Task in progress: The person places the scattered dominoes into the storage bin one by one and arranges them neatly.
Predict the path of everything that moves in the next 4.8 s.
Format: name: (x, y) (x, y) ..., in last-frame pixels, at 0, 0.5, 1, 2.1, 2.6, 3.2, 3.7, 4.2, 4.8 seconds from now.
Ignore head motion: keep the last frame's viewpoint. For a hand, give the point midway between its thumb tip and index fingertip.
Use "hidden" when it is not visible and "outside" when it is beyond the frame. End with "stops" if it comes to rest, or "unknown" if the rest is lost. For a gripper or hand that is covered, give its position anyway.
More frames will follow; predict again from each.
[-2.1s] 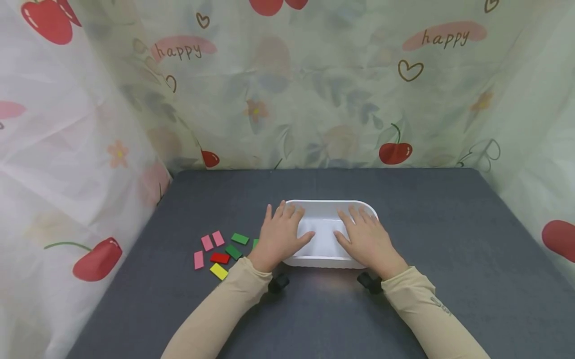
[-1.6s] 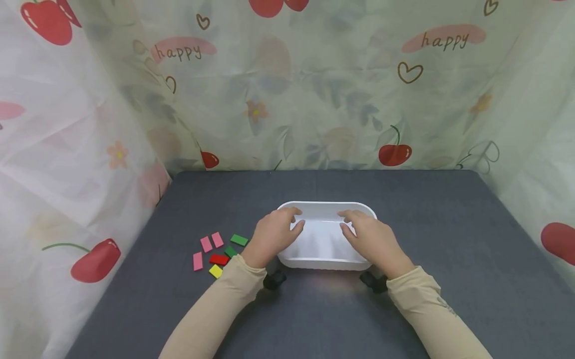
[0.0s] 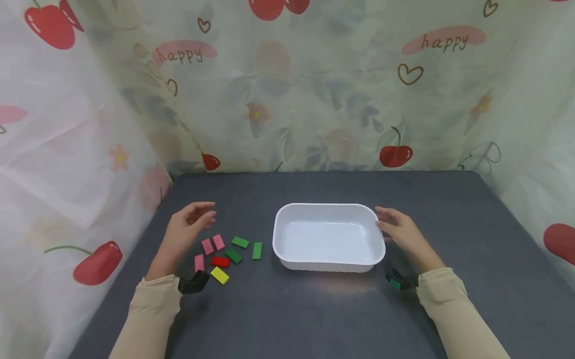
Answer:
pink domino: (199, 263) (199, 263) (199, 263) (200, 263) (199, 263) (206, 236) (249, 204) (290, 203) (314, 214)
left hand: (218, 208) (201, 218) (196, 243) (205, 260) (205, 261) (211, 234) (251, 206) (291, 204) (314, 216)

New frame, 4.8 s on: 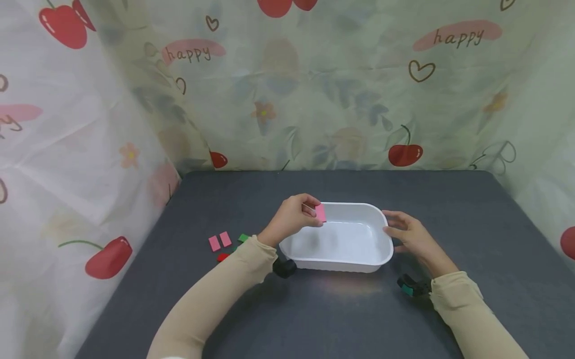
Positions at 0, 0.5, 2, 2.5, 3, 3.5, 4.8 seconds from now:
pink domino: (321, 213) (328, 231) (327, 236) (343, 238) (358, 238) (367, 237) (367, 235)
left hand: (320, 215) (326, 232) (322, 237) (337, 240) (350, 240) (358, 237) (285, 194)

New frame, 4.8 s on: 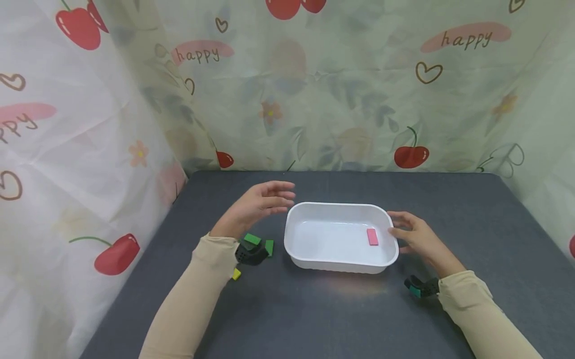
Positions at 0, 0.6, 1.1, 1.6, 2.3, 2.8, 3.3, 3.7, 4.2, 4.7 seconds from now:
pink domino: (220, 242) (220, 242) (220, 242) (220, 241) (220, 240) (228, 218) (265, 203) (297, 205) (325, 225) (331, 232)
left hand: (291, 194) (224, 213) (220, 230) (223, 240) (223, 240) (231, 218) (266, 205) (297, 207) (324, 226) (329, 232)

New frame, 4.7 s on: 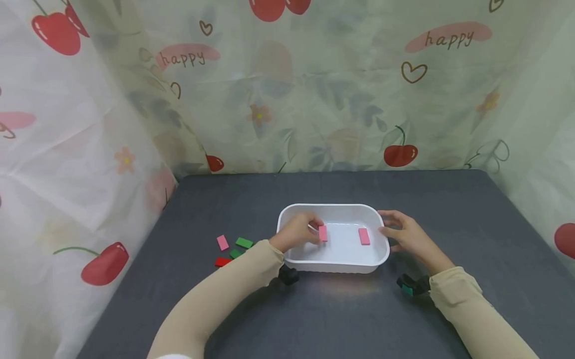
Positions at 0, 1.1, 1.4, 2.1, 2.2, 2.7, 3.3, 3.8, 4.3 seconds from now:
pink domino: (323, 233) (324, 236) (324, 236) (324, 236) (325, 236) (337, 237) (351, 236) (356, 237) (356, 236)
left hand: (321, 233) (322, 235) (322, 236) (320, 233) (319, 235) (331, 238) (345, 237) (349, 238) (350, 238)

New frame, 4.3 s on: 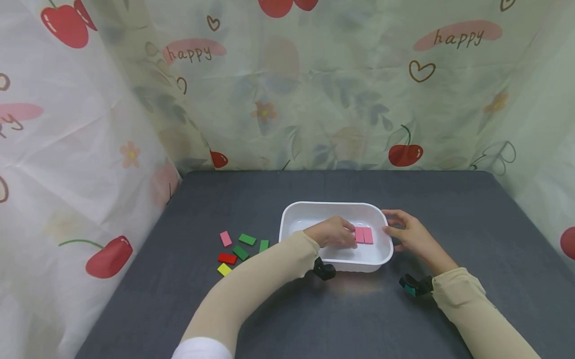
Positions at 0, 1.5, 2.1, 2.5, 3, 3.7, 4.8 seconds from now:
pink domino: (226, 238) (226, 238) (225, 238) (226, 238) (229, 225) (299, 210) (327, 233)
left hand: (353, 236) (225, 216) (230, 235) (230, 238) (232, 225) (299, 211) (326, 232)

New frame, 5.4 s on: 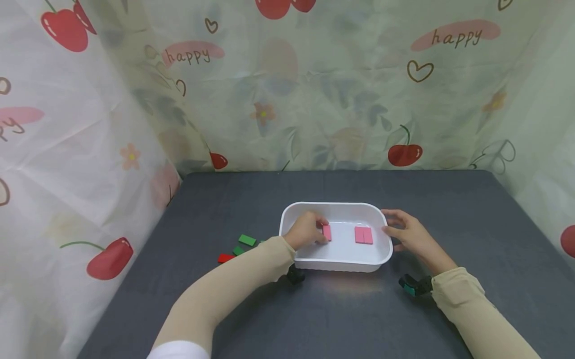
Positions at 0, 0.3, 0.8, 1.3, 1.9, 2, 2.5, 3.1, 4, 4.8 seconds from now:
pink domino: (327, 232) (327, 233) (327, 233) (327, 234) (329, 234) (332, 234) (346, 234) (351, 234) stops
left hand: (326, 232) (325, 233) (325, 234) (323, 230) (324, 235) (327, 235) (340, 235) (344, 235) (346, 236) (290, 189)

